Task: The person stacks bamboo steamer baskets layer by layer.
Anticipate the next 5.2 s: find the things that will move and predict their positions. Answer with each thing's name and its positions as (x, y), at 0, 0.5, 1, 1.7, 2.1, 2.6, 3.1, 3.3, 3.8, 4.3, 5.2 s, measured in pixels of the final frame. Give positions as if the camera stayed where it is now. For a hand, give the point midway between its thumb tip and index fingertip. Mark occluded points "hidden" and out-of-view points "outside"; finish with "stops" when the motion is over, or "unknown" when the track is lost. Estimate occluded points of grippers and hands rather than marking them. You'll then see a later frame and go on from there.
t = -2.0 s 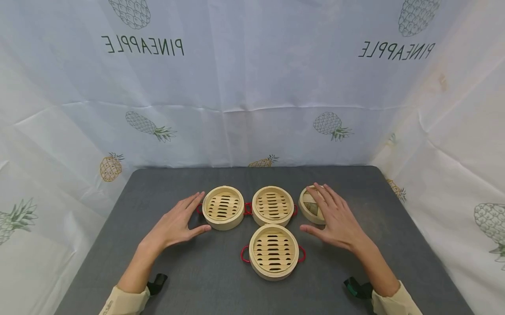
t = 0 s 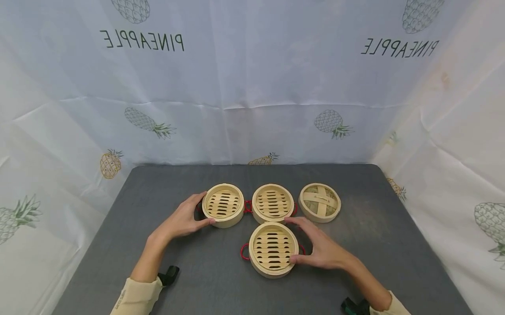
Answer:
bamboo steamer basket with red handles: (273, 249) (273, 249) (273, 249) (272, 250) (272, 251) (272, 252) (273, 246) (270, 244) (268, 233) (265, 222) (257, 211)
right hand: (286, 241) (280, 248) (279, 252) (277, 252) (276, 252) (276, 253) (277, 247) (276, 244) (273, 234) (270, 223) (262, 211)

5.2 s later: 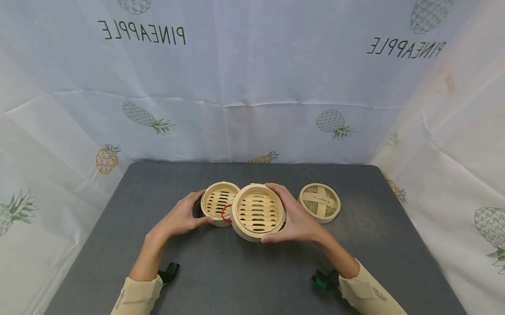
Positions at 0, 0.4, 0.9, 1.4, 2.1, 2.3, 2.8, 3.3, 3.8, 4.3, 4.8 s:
bamboo steamer basket with red handles: (258, 212) (254, 206) (252, 204) (247, 203) (241, 199) (237, 199) (231, 196) (228, 194) (227, 192) (225, 190) (223, 190)
right hand: (263, 212) (259, 206) (256, 203) (251, 201) (245, 198) (242, 197) (235, 195) (232, 192) (231, 189) (228, 188) (226, 187)

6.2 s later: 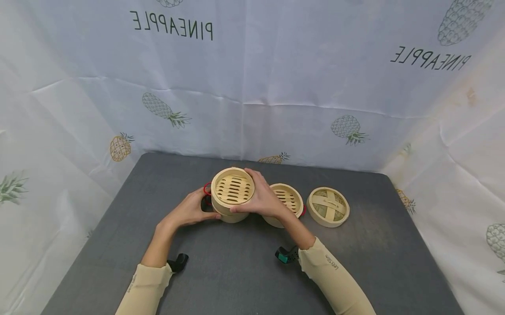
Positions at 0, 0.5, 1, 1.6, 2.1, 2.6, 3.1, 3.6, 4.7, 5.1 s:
right hand: (236, 188) (236, 189) (236, 189) (235, 189) (235, 189) (237, 188) (247, 189) (266, 188) (284, 194) (281, 199)

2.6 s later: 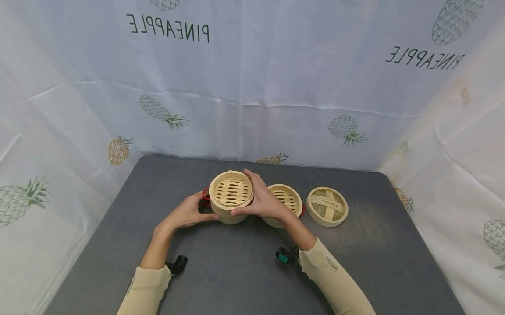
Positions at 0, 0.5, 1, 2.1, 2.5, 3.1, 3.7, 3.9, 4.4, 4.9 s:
bamboo steamer basket with red handles: (282, 205) (282, 205) (282, 205) (282, 205) (282, 205) (279, 204) (279, 202) (279, 200) (283, 198) (289, 196)
right hand: (236, 189) (246, 190) (265, 188) (283, 194) (280, 199) (281, 203) (280, 200) (280, 199) (285, 196) (292, 196)

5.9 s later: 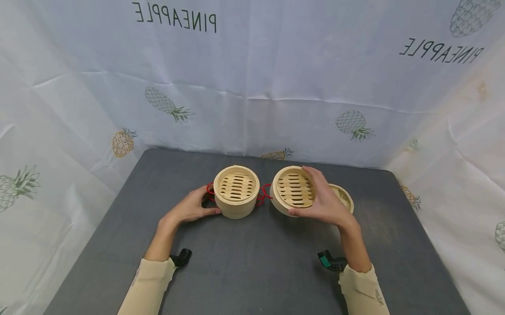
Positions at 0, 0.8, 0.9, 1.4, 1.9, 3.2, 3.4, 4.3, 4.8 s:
bamboo steamer basket with red handles: (293, 190) (287, 182) (286, 180) (279, 177) (271, 174) (250, 172) (248, 172) (239, 174) (237, 175)
right hand: (296, 189) (289, 180) (288, 179) (281, 176) (271, 172) (251, 170) (249, 170) (240, 173) (237, 174)

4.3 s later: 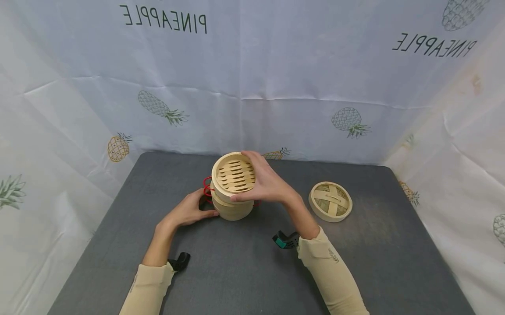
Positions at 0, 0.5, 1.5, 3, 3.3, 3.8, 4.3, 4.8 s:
right hand: (235, 174) (232, 175) (229, 177) (230, 177) (230, 176) (238, 173) (265, 177) (287, 181)

